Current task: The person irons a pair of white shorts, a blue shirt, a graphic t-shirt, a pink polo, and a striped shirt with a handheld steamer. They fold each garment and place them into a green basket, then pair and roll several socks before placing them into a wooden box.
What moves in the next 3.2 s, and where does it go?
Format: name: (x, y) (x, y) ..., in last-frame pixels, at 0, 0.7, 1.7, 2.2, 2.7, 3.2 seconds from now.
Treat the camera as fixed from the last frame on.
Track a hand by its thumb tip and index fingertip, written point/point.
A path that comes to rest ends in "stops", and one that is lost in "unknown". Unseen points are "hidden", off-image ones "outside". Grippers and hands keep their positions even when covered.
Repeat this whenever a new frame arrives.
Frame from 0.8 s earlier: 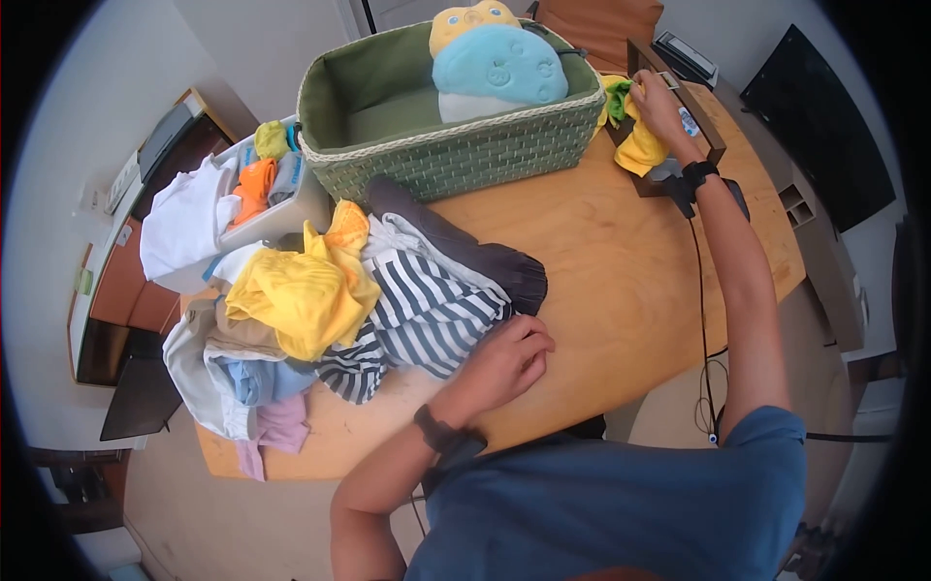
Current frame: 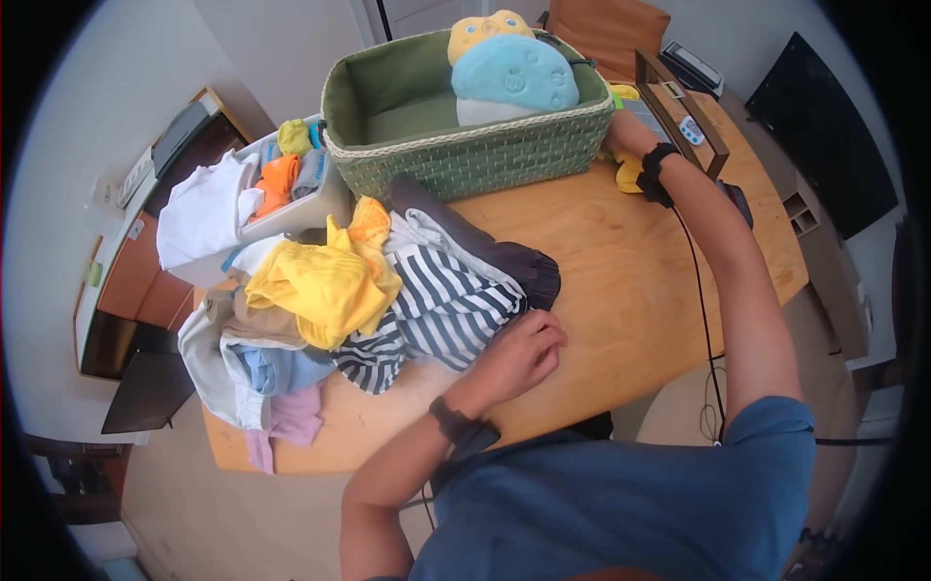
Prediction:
bunch of yellow and green socks: (626, 157) (502, 184) (353, 259) stops
yellow sock: hidden hidden (623, 91) (619, 80) (616, 72) (540, 118)
right hand: (601, 139)/(599, 128) (477, 143)/(462, 137) (631, 105)/(628, 100) (607, 89)/(616, 84) (626, 72)/(625, 69) (573, 85)/(543, 85)

